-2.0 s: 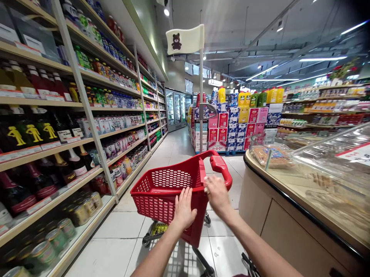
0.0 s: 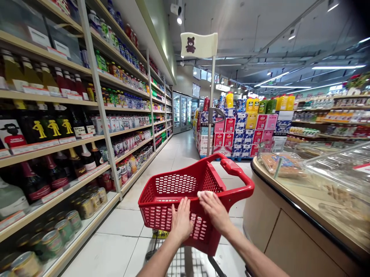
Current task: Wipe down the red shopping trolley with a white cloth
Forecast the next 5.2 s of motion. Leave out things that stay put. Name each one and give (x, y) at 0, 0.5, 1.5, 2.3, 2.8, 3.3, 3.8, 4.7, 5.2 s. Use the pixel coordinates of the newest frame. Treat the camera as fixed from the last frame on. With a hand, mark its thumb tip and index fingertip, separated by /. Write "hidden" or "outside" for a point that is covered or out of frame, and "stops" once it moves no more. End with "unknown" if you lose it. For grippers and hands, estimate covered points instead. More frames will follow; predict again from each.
white cloth: (201, 195) (223, 202) (221, 200) (226, 188) (216, 190) (212, 189) (203, 189) (169, 203) (162, 205)
right hand: (209, 202)/(201, 196) (225, 217)/(217, 213) (226, 213)/(218, 206) (225, 193)/(218, 187) (220, 197)/(212, 192) (218, 196)/(210, 190) (201, 197)/(203, 182) (213, 204)/(211, 196) (218, 210)/(216, 202)

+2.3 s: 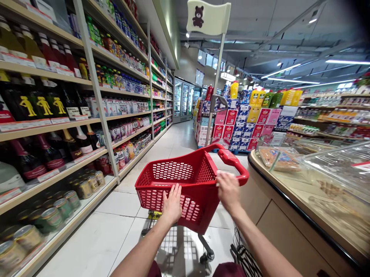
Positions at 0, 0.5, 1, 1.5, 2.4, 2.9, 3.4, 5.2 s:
white cloth: (220, 177) (210, 178) (207, 177) (197, 177) (163, 189) (157, 191) (169, 192) (186, 188)
left hand: (177, 206)/(180, 186) (177, 206)/(180, 186) (177, 204)/(180, 186) (195, 195)/(192, 175) (165, 190)/(169, 182) (155, 192)/(159, 184) (158, 198)/(166, 187) (190, 190)/(196, 182)
right hand: (219, 181)/(213, 176) (214, 185)/(206, 180) (213, 184)/(205, 179) (195, 185)/(198, 171) (207, 191)/(206, 184) (211, 197)/(210, 190) (216, 199)/(213, 193) (223, 193)/(217, 182)

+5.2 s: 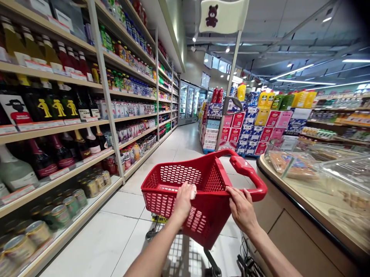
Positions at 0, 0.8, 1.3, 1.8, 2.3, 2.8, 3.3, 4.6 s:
white cloth: (193, 192) (175, 190) (181, 194) (177, 196) (173, 193) (170, 189) hidden (181, 190)
left hand: (197, 195)/(204, 186) (176, 194)/(182, 185) (171, 195)/(177, 186) (166, 198)/(172, 188) (169, 195)/(174, 188) (173, 195)/(179, 185) unknown
right hand: (232, 200)/(226, 188) (212, 197)/(209, 192) (207, 200)/(205, 194) (211, 204)/(206, 197) (212, 206)/(206, 197) (223, 197)/(219, 189) (242, 195)/(238, 182) (225, 194)/(221, 184)

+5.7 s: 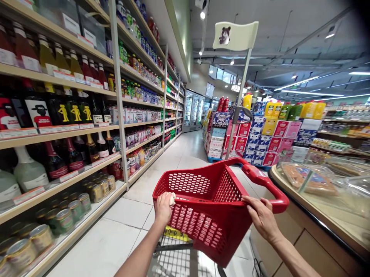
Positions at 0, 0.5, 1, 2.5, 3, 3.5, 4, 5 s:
red shopping trolley: (208, 208) (216, 221) (214, 222) (206, 223) (207, 222) (210, 224) (207, 228) (206, 226)
white cloth: (172, 199) (173, 209) (170, 207) (245, 251) (222, 219) (181, 225) (157, 236) (196, 237)
left hand: (164, 204)/(170, 194) (170, 215)/(177, 204) (168, 212)/(176, 202) (179, 231)/(181, 208) (170, 233)/(171, 209) (148, 232)/(158, 210) (137, 235)/(147, 209) (166, 242)/(180, 217)
right hand: (249, 208)/(242, 199) (266, 219)/(257, 209) (262, 221)/(254, 211) (254, 261)/(242, 248) (227, 246)/(217, 234) (182, 240)/(172, 231) (154, 244)/(149, 238) (197, 248)/(188, 238)

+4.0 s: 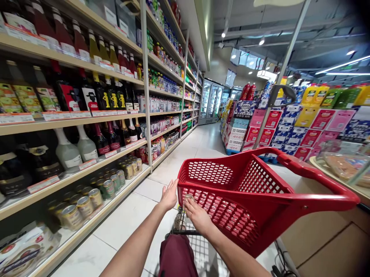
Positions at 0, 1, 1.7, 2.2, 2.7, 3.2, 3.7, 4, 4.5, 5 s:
red shopping trolley: (237, 199) (236, 197) (238, 196) (237, 196) (236, 192) (233, 192) (234, 194) stops
white cloth: (188, 201) (227, 205) (258, 206) (273, 213) (322, 192) (318, 188) (333, 186) (297, 186) (304, 186) (292, 223)
left hand: (172, 197)/(178, 179) (199, 204)/(210, 187) (223, 209)/(235, 190) (238, 211)/(251, 194) (239, 210)/(251, 191) (228, 203)/(235, 185) (229, 209)/(237, 189) (229, 214)/(236, 189) (222, 214)/(228, 191) (220, 213)/(226, 192)
right hand: (187, 206)/(182, 202) (228, 213)/(219, 205) (261, 218)/(249, 206) (284, 226)/(269, 212) (323, 223)/(312, 205) (328, 202)/(308, 184) (329, 198)/(309, 183) (311, 197)/(291, 185) (301, 199)/(285, 185) (309, 235)/(290, 217)

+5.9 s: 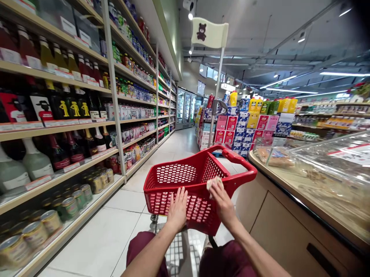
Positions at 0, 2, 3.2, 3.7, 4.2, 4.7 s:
white cloth: (213, 184) (171, 196) (202, 202) (220, 189) (235, 180) (220, 176)
left hand: (180, 211)/(187, 193) (144, 218)/(148, 197) (183, 209)/(189, 191) (193, 206)/(200, 188) (196, 207)/(202, 188) (194, 205)/(199, 187)
right hand: (217, 202)/(210, 192) (175, 212)/(166, 207) (206, 208)/(197, 200) (225, 204)/(217, 195) (238, 198)/(230, 187) (229, 184)/(220, 176)

